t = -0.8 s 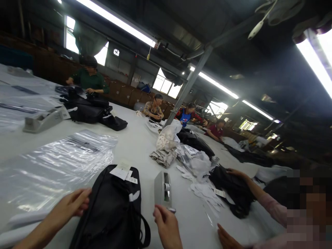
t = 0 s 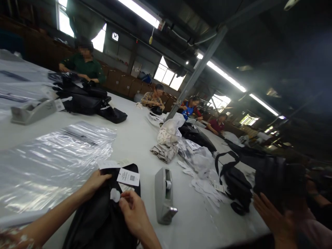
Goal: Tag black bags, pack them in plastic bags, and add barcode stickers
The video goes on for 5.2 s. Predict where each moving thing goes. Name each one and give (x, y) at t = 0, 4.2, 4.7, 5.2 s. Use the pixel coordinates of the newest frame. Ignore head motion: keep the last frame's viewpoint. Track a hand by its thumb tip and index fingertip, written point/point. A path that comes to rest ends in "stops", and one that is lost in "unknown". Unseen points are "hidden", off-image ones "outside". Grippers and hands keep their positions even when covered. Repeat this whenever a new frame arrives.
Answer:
black zippered bag: (104, 214) (111, 193) stops
bunch of paper hang tags: (122, 175) (130, 171) (122, 152) (135, 161)
left hand: (114, 175)/(115, 171) (107, 173)/(100, 171) unknown
right hand: (121, 199)/(120, 198) (131, 190)/(127, 160) (134, 159)/(132, 161) (133, 154)/(131, 156)

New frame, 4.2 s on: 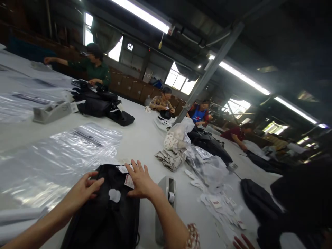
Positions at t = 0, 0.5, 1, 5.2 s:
bunch of paper hang tags: (128, 176) (122, 156) (133, 166) (101, 166)
right hand: (127, 198)/(126, 164) (133, 163)/(131, 165) (131, 158)/(129, 160) (118, 184)/(126, 181)

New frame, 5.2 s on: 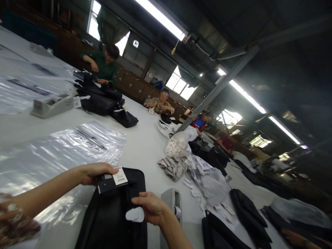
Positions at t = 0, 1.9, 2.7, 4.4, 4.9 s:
black zippered bag: (113, 214) (113, 214) (112, 235) hidden (100, 219)
right hand: (132, 203)/(138, 198) (136, 197)/(130, 205) (139, 226)/(149, 211) unknown

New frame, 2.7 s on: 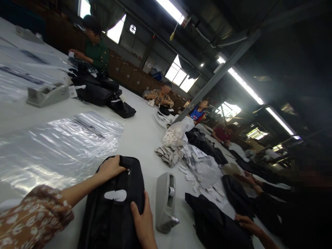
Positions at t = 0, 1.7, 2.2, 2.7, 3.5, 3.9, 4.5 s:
black zippered bag: (114, 206) hidden (103, 193) stops
clear plastic bag: (62, 151) (62, 151) (62, 151) (62, 151) (62, 151) (62, 151) (71, 146)

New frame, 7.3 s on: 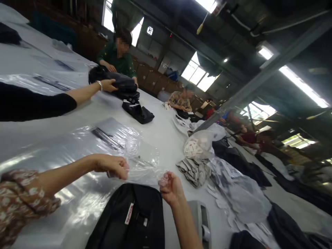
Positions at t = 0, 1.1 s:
black zippered bag: (131, 221) (137, 216)
clear plastic bag: (141, 166) (156, 167)
left hand: (130, 172)/(120, 169) (130, 176)/(125, 182)

